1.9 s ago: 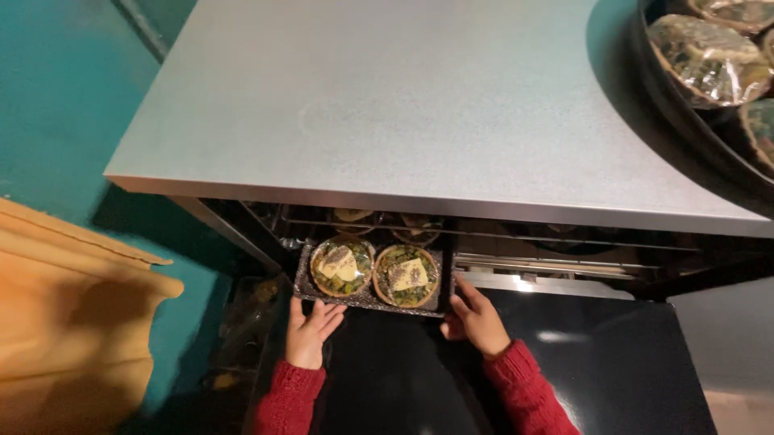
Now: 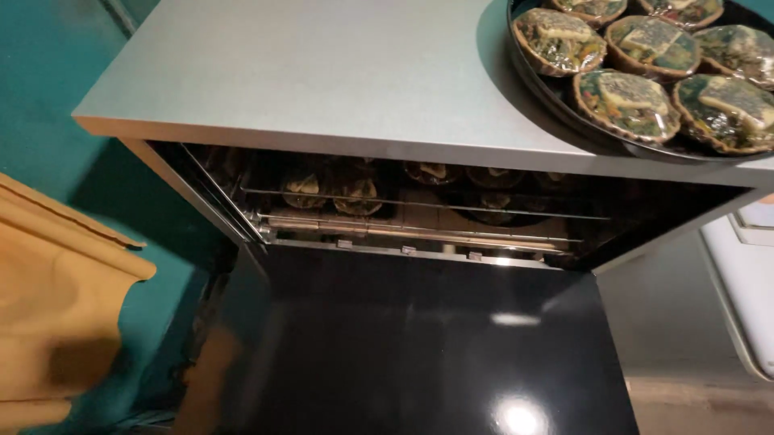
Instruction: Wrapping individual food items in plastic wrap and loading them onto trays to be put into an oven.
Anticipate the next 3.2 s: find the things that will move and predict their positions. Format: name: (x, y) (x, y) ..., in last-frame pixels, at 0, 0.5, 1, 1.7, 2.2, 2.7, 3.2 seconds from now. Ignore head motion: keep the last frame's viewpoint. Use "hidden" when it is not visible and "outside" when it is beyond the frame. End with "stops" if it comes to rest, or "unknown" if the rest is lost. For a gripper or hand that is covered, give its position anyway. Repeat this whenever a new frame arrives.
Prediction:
oven door with black handle: (417, 348) (417, 348) (409, 310) (398, 230) (407, 208) (406, 190) (428, 211)

